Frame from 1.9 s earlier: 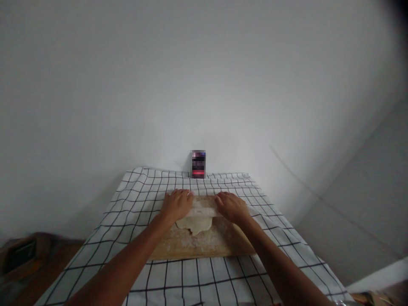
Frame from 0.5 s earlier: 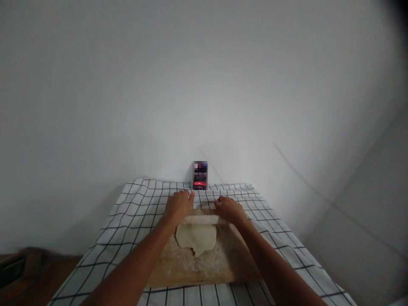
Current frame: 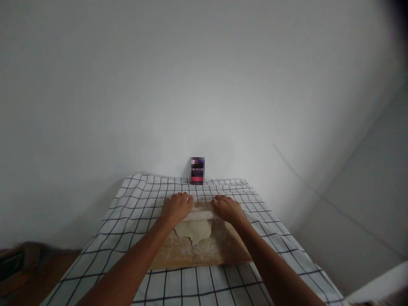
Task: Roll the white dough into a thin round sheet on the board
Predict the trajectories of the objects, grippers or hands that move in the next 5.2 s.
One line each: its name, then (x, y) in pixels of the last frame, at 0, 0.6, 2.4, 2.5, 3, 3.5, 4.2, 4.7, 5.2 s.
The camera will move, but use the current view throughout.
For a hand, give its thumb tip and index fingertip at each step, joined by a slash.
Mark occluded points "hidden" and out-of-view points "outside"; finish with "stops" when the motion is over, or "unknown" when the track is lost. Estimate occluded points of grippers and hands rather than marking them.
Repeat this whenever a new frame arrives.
pale wooden rolling pin: (200, 215) (202, 226) (200, 214) (200, 216) (200, 230) (201, 220) (201, 214) (203, 229) (203, 216)
left hand: (192, 197)/(188, 200) (193, 213)/(191, 206) unknown
right hand: (216, 201)/(215, 204) (221, 216)/(221, 222) (214, 201)/(214, 204) (215, 203)/(215, 206) (219, 223)/(219, 226) (215, 206)/(215, 212) (215, 200)/(213, 204) (222, 224)/(219, 217) (217, 201)/(214, 201)

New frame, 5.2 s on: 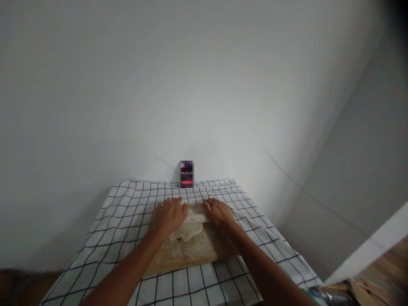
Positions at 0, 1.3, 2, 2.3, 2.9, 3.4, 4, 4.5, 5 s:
pale wooden rolling pin: (194, 218) (195, 231) (192, 220) (193, 219) (194, 235) (193, 224) (192, 212) (191, 211) (193, 216)
left hand: (183, 205)/(181, 202) (182, 224)/(185, 212) (182, 206)/(181, 198) (182, 206)/(181, 197) (183, 228)/(183, 214) (183, 212)/(183, 202) (182, 197)/(183, 197) (182, 194)/(181, 197) (183, 202)/(183, 203)
right hand: (206, 203)/(204, 203) (212, 227)/(210, 221) (209, 204)/(209, 210) (209, 205)/(208, 209) (212, 230)/(210, 224) (208, 209)/(207, 213) (206, 194)/(207, 200) (205, 195)/(206, 198) (206, 203)/(207, 205)

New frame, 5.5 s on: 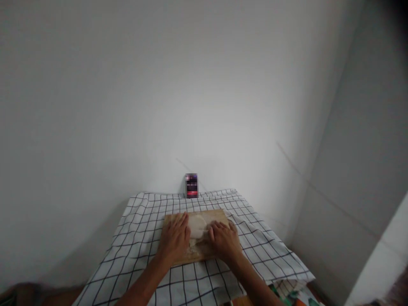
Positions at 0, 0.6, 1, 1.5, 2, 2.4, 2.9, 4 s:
pale wooden rolling pin: (198, 234) (197, 231) (198, 222) (199, 226) (198, 238) (197, 225) (195, 218) (195, 239)
left hand: (188, 229)/(189, 218) (189, 223)/(190, 216) (189, 210)/(189, 206) (189, 217)/(191, 209) (187, 237)/(191, 222) (189, 217)/(189, 213) (185, 205)/(185, 209) (185, 241)/(188, 228)
right hand: (211, 228)/(210, 231) (207, 216)/(207, 220) (204, 202)/(205, 199) (210, 213)/(210, 215) (210, 232)/(208, 227) (205, 209)/(206, 212) (199, 195)/(200, 202) (205, 234)/(206, 233)

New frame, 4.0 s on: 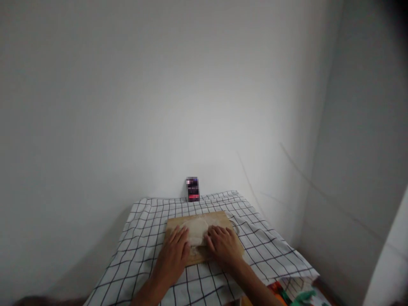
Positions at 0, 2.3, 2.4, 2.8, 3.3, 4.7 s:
pale wooden rolling pin: (197, 241) (221, 209) (221, 210) (215, 211) (199, 224) (195, 228)
left hand: (187, 244)/(190, 231) (180, 227)/(187, 223) (189, 229)/(192, 221) (200, 236)/(200, 224) (165, 214)/(173, 211) (185, 214)/(183, 217)
right hand: (207, 236)/(207, 235) (223, 215)/(224, 227) (223, 216)/(224, 227) (215, 221)/(218, 227) (209, 235)/(215, 236) (202, 212)/(202, 213)

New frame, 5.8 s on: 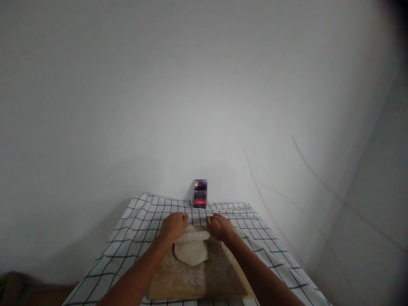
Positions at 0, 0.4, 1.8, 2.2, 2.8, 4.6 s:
right hand: (207, 218)/(209, 225) (209, 226)/(210, 230) (209, 216)/(210, 224) (209, 216)/(210, 223) (211, 227)/(211, 230) (209, 220)/(208, 224)

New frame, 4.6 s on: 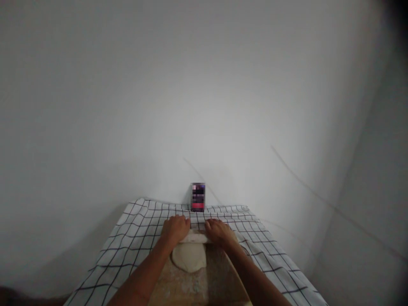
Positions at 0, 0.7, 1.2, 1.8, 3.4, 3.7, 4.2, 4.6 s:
pale wooden rolling pin: (196, 238) (199, 252) (198, 237) (199, 240) (198, 236) (196, 238) (213, 220) (215, 215)
flat round white dough: (189, 256) (189, 256) (189, 256) (189, 256) (189, 256) (189, 256) (203, 250) (205, 253)
left hand: (187, 219)/(184, 225) (191, 243)/(190, 235) (190, 218)/(187, 226) (188, 226)/(187, 227) (194, 225)/(192, 231) (185, 234)/(183, 228) (195, 253)/(199, 237) (202, 265)/(210, 254)
right hand: (208, 224)/(207, 228) (212, 247)/(208, 239) (207, 221)/(208, 229) (209, 232)/(208, 234) (206, 224)/(204, 225) (201, 246)/(212, 242) (218, 228)/(229, 232) (217, 224)/(228, 234)

